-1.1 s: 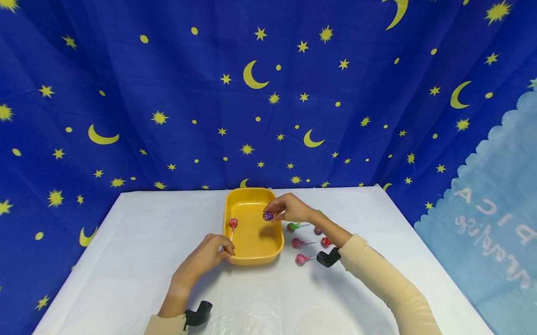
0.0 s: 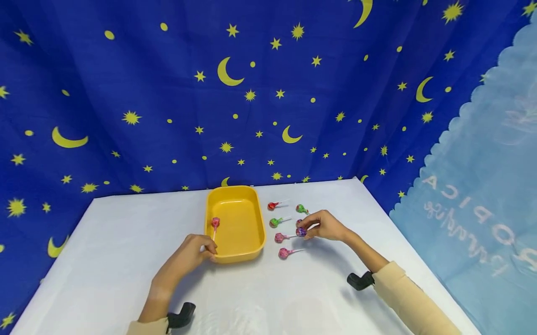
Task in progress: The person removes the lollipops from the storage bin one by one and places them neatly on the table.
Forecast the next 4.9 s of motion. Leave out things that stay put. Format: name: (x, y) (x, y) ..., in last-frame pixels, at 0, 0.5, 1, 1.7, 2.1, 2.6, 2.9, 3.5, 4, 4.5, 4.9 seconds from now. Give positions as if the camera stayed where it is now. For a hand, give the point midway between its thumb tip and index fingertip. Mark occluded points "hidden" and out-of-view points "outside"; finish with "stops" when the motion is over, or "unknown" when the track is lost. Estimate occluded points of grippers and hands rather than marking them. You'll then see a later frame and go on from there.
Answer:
purple lollipop: (301, 232) (313, 245) stops
right hand: (300, 233) (313, 245) (313, 249) (318, 241) (313, 228) (284, 219) (260, 217) (231, 212) (222, 211) (219, 216) (217, 217)

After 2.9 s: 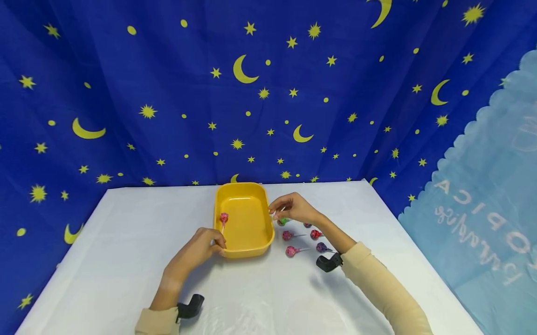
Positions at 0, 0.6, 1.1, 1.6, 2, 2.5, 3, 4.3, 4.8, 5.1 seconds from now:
right hand: (270, 214) (241, 208) (232, 207) (229, 212) (227, 213) (226, 214) (223, 219) (222, 213) (228, 216) (231, 218)

